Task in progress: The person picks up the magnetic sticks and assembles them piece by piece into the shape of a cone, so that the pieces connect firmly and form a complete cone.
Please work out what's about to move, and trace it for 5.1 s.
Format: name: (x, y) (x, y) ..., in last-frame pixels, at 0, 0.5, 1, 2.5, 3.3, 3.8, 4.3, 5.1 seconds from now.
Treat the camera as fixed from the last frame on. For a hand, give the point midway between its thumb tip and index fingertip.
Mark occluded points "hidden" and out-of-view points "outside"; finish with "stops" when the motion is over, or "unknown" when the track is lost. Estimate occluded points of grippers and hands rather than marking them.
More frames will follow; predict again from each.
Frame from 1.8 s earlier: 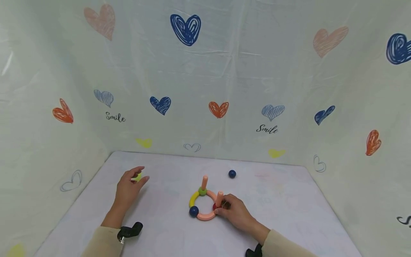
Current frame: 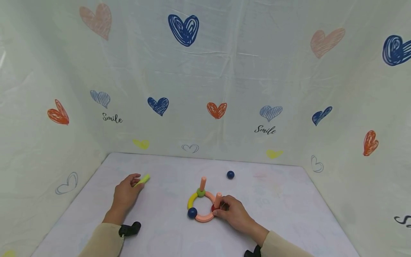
lime green magnetic stick: (143, 181) (146, 175) (153, 175) (193, 201) stops
left hand: (137, 182) (140, 177) (148, 178) (192, 204) (192, 213) stops
right hand: (212, 212) (212, 212) (212, 211) (212, 211) (212, 212) (213, 217) (214, 220) (223, 204)

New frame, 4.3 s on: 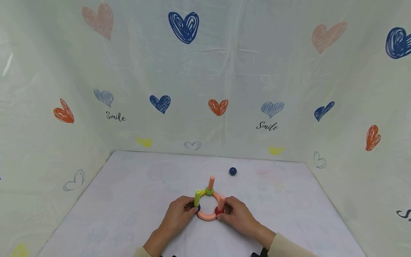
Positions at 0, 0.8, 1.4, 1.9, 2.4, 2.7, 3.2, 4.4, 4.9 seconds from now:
dark blue magnetic ball: (232, 171) (232, 171) (232, 171) (232, 171) (233, 171) (233, 171) (232, 170) (223, 171) (215, 173)
right hand: (217, 215) (226, 200) (234, 174) (232, 172) (231, 172) (231, 172) (231, 171) (221, 173) (212, 175)

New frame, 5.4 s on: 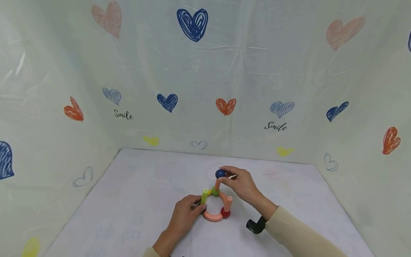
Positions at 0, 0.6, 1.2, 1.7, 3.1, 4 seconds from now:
dark blue magnetic ball: (220, 174) (215, 181) (215, 183) (215, 184) (215, 184) (218, 186)
left hand: (203, 205) (205, 204) (205, 204) (205, 204) (214, 184) (219, 187)
right hand: (217, 176) (211, 184) (212, 186) (212, 186) (227, 204) (221, 202)

